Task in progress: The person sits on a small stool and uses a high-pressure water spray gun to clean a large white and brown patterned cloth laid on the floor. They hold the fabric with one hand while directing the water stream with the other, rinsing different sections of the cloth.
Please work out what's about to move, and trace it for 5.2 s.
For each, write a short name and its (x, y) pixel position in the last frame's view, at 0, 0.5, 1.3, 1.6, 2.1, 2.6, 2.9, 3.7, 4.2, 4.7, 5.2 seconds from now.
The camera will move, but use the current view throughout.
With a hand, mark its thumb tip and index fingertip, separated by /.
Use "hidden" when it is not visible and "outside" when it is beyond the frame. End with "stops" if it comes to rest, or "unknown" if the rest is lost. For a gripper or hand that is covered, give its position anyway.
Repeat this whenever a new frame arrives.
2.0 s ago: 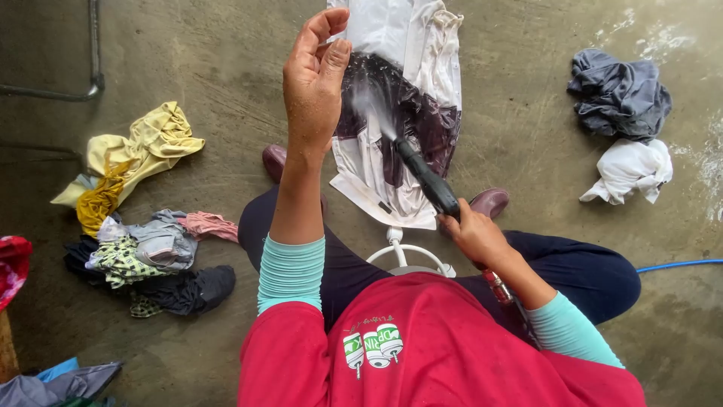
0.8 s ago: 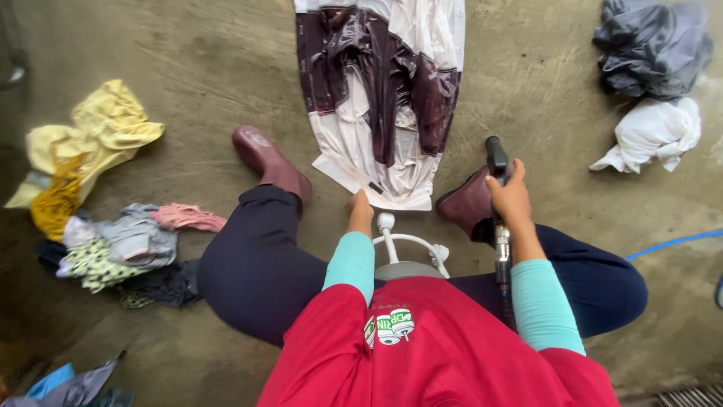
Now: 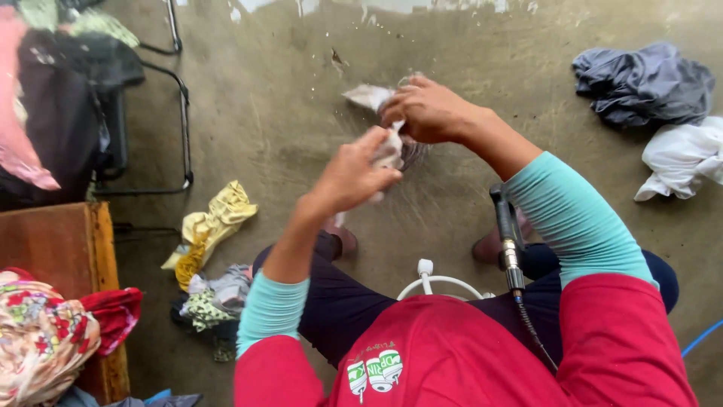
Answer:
white and brown shirt: (390, 130) (409, 167) (400, 82) outside (383, 92) (394, 126) stops
black pressure spray gun: (504, 220) (504, 220) (504, 220) (504, 220) (504, 220) (497, 209) (506, 187) (436, 220) (425, 227) (416, 232) (416, 220)
left hand: (397, 175)/(392, 140) (303, 130)/(316, 119) outside/(257, 10) outside (309, 209)/(314, 203) (362, 193)/(367, 172) (346, 184)/(347, 165) stops
right hand: (404, 127)/(382, 128) (491, 89)/(504, 89) outside unknown

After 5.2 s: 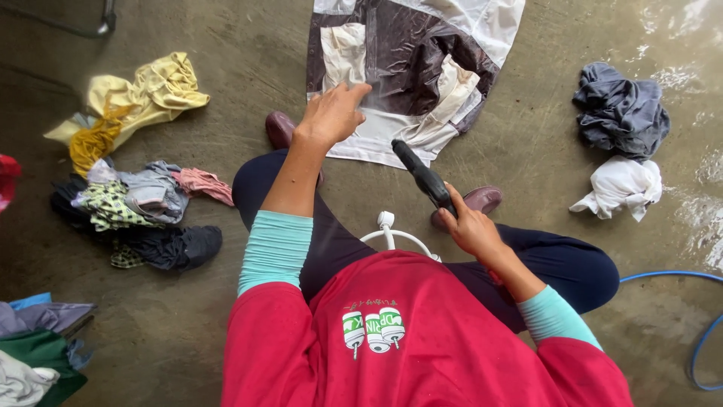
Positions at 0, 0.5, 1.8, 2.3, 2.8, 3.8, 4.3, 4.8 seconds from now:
white and brown shirt: (404, 66) (404, 66) (406, 68) (398, 67) (392, 78) (390, 87) stops
black pressure spray gun: (427, 181) (420, 183) (432, 180) (473, 177) (477, 178) (450, 191) (442, 178) (467, 163)
left hand: (362, 116)/(368, 89) (363, 115)/(370, 88) (372, 147)/(371, 146) (401, 164)/(404, 163) (409, 168)/(413, 161) (416, 204)/(414, 184) stops
right hand: (443, 211)/(444, 187) (432, 205)/(436, 185) (445, 200)/(454, 183) (477, 217)/(493, 207) (478, 220)/(483, 222) (459, 227)/(472, 217) (452, 220)/(465, 208) (470, 208)/(482, 204)

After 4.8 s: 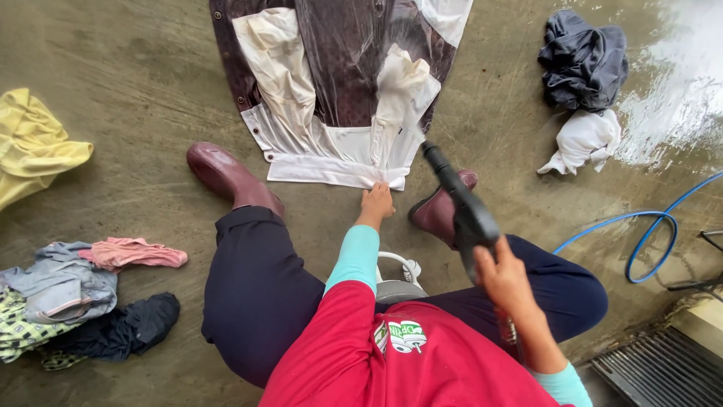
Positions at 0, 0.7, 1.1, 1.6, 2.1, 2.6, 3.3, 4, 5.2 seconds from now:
white and brown shirt: (339, 77) (340, 67) (336, 69) (337, 72) (338, 72) (341, 66) (341, 66) (340, 71) (341, 61)
black pressure spray gun: (469, 210) (487, 182) (470, 176) (482, 152) (470, 183) (471, 181) (477, 182) (457, 191) (502, 188)
left hand: (394, 211)/(387, 191) (398, 212)/(385, 199) (398, 209)/(386, 199) (397, 207)/(386, 200) (404, 186)/(398, 188) (447, 131)/(462, 138) (444, 127)/(460, 133) (385, 182)/(387, 162) (392, 146)/(383, 131)
right hand: (475, 253)/(483, 237) (489, 225)/(494, 223) (479, 207)/(482, 212) (482, 188)/(485, 190) (478, 217)/(491, 199) (478, 225)/(495, 204) (483, 226)/(501, 205) (469, 218)/(475, 209) (511, 213)/(518, 208)

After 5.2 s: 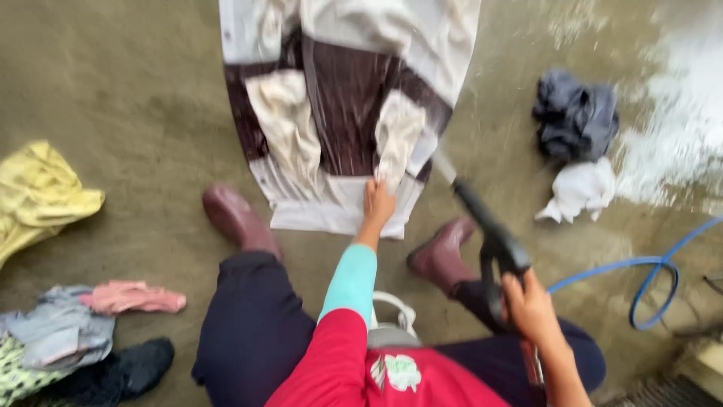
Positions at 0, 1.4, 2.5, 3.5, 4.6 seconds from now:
white and brown shirt: (345, 107) (347, 127) (347, 121) (382, 209) (382, 209)
black pressure spray gun: (497, 240) (460, 288) (437, 290) (417, 321) (400, 314)
left hand: (391, 187)/(383, 173) (360, 211)/(358, 200) (359, 224)/(359, 227) (496, 341)/(496, 293) (373, 396)/(365, 322)
right hand: (506, 267)/(513, 260) (476, 330)/(484, 301) (447, 330)/(455, 304) (441, 366)/(442, 329) (422, 352)/(422, 312)

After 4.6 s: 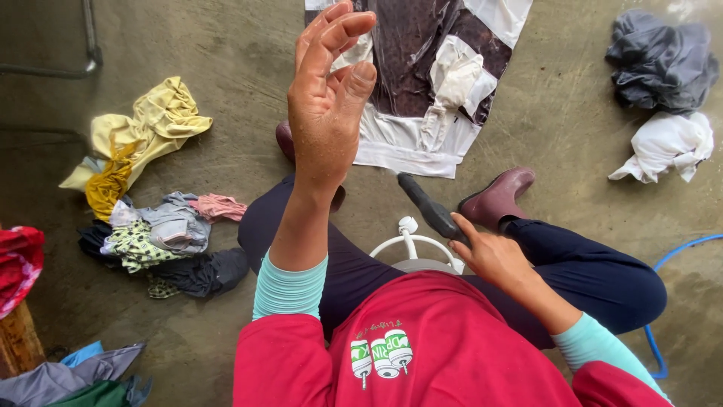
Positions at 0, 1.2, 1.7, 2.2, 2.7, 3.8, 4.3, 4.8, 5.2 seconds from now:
white and brown shirt: (412, 70) (412, 70) (412, 70) (412, 70) (406, 34) (400, 36) (405, 27) stops
black pressure spray gun: (434, 213) (426, 158) (412, 122) (413, 137) (459, 114) (489, 127) (442, 136) (432, 131) (438, 130)
left hand: (368, 64)/(367, 24) (301, 35)/outside (274, 60)/(268, 19) outside (323, 34)/(328, 26) (306, 43)/(301, 32) (337, 78)/(341, 76) (351, 94)/(350, 89) (376, 109)/(368, 79)
right hand: (452, 245)/(456, 214) (440, 197)/(449, 168) (428, 169)/(439, 133) (428, 174)/(437, 143) (469, 158)/(486, 127) (507, 175)/(506, 188) (455, 176)/(469, 153) (443, 171)/(460, 139) (450, 174)/(468, 142)

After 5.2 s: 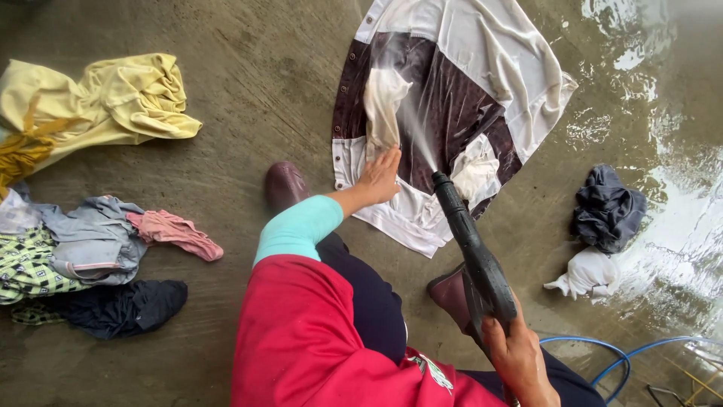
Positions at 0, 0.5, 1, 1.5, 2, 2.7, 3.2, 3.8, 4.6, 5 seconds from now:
black pressure spray gun: (480, 262) (442, 261) (439, 263) (445, 258) (453, 254) (460, 253) (447, 251) (454, 221) (497, 236) (464, 248)
left hand: (397, 187)/(397, 152) (385, 212)/(395, 184) (366, 221)/(381, 204) (357, 221)/(373, 210) (356, 220)/(368, 212) (354, 220)/(366, 212) (355, 218)/(367, 211) (354, 215)/(368, 208) (371, 108)/(379, 109) (359, 161)/(376, 145)
right hand: (490, 321)/(506, 286) (451, 306)/(463, 274) (450, 309)/(461, 278) (454, 311)/(468, 275) (463, 308)/(476, 271) (474, 297)/(485, 266) (458, 288)/(467, 259) (465, 269)/(478, 237) (506, 294)/(502, 300) (477, 295)/(478, 278)

